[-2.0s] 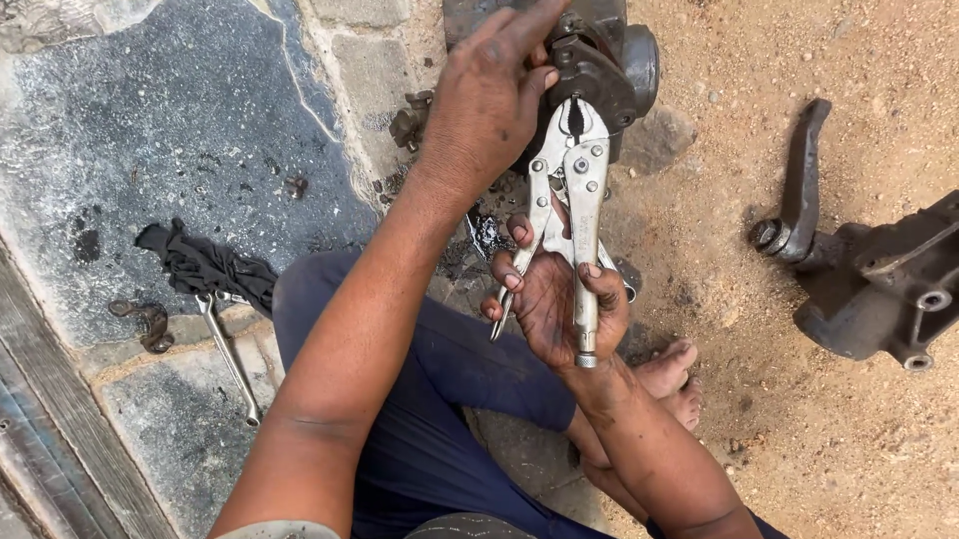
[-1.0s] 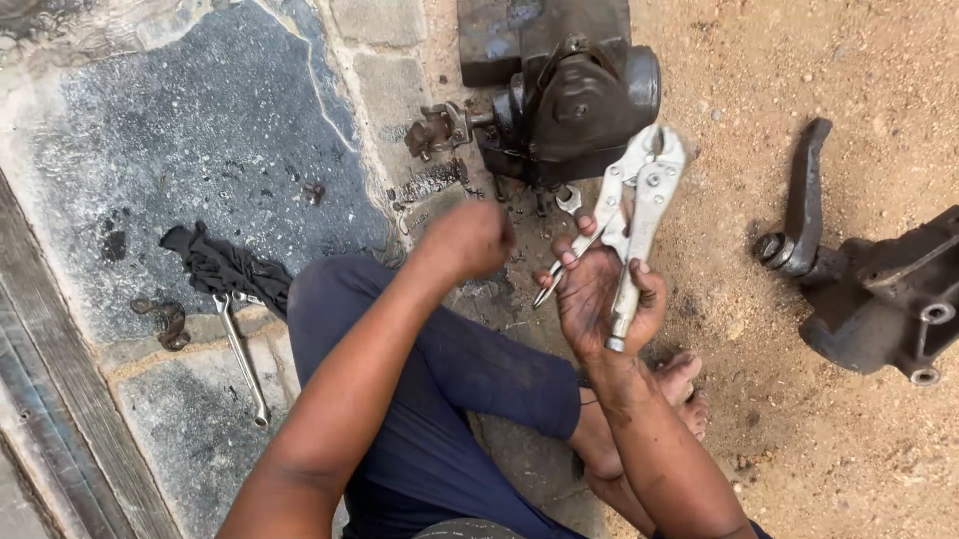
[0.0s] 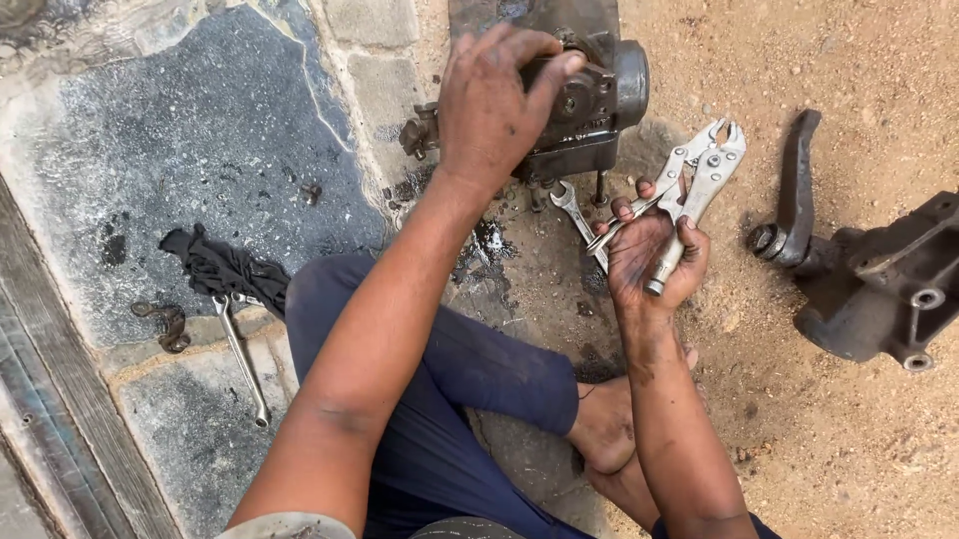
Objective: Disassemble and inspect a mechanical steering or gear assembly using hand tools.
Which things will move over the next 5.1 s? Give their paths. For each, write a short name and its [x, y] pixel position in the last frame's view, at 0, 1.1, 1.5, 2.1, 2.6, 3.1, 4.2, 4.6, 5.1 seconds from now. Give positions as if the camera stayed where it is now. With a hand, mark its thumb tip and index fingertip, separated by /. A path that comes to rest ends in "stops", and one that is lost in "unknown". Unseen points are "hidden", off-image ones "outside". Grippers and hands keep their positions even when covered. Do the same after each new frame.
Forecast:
silver locking pliers: [686, 192] [710, 203] stops
triangular metal gearbox cover plate: [569, 93] [580, 114] [582, 109] [565, 87] [572, 103] [590, 104] [600, 99] [608, 72] [585, 91]
left hand: [578, 58]/[537, 18] [549, 101]/[557, 58] [530, 83]/[555, 67] [503, 75]/[529, 74] [530, 135]/[516, 141] [553, 119]/[540, 104] [521, 35]/[585, 51] [514, 22]/[587, 47] [491, 28]/[577, 50]
right hand: [689, 225]/[675, 165] [623, 153]/[640, 111] [625, 114]/[629, 96] [564, 41]/[557, 26] [589, 131]/[610, 81] [601, 129]/[631, 86] [636, 112]/[658, 83] outside [702, 10]/outside

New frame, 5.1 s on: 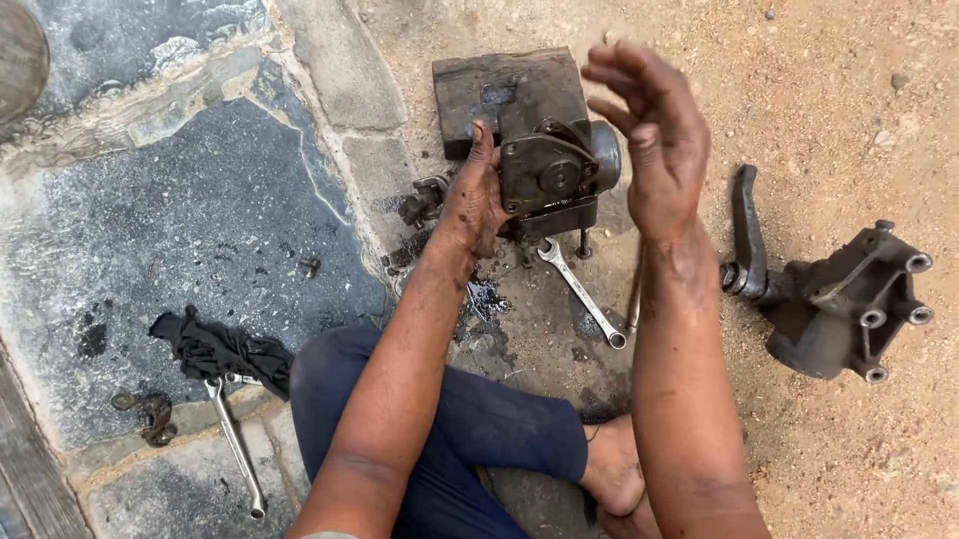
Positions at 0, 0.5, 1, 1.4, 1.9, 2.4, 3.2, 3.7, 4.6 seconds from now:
triangular metal gearbox cover plate: [545, 171] [571, 179] [563, 179] [543, 164] [528, 233] [450, 199] [425, 196] [441, 200] [477, 192]
left hand: [471, 127]/[533, 139] [431, 126]/[541, 145] [422, 127]/[532, 154] [431, 125]/[538, 149] [517, 229]/[528, 202] [461, 219]/[451, 177] [434, 201]/[421, 168] [429, 198]/[429, 158] [502, 229]/[463, 180]
right hand: [671, 125]/[639, 48] [529, 272]/[537, 210] [476, 237]/[483, 171] [578, 158]/[590, 109] [582, 194]/[577, 180] [538, 218]/[554, 188] [570, 198]/[600, 197] [557, 204]/[587, 205] [565, 233]/[592, 220]

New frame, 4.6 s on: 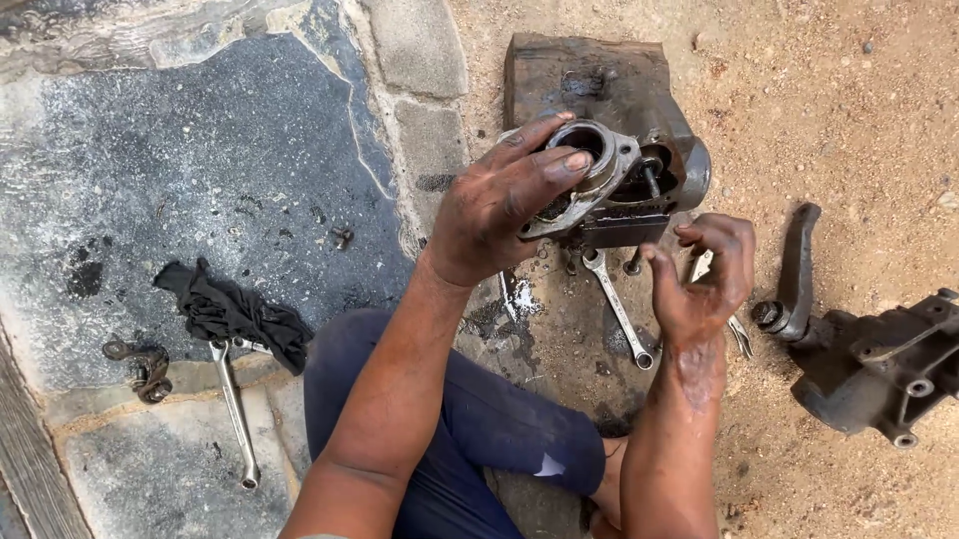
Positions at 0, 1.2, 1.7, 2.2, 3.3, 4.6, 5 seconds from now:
triangular metal gearbox cover plate: [580, 177] [559, 234] [562, 220] [532, 271] [561, 278] [518, 272] [523, 274]
left hand: [588, 221]/[580, 163] [590, 257]/[582, 168] [574, 254]/[524, 166] [478, 243]/[548, 249] [535, 271]/[556, 220] [498, 231]/[549, 242] [513, 230]/[556, 245]
right hand: [645, 235]/[680, 227] [564, 258]/[570, 230] [581, 225]/[589, 221] [530, 308]/[539, 303] [695, 277]/[682, 282] [536, 306]/[539, 278] [531, 302]/[540, 290]

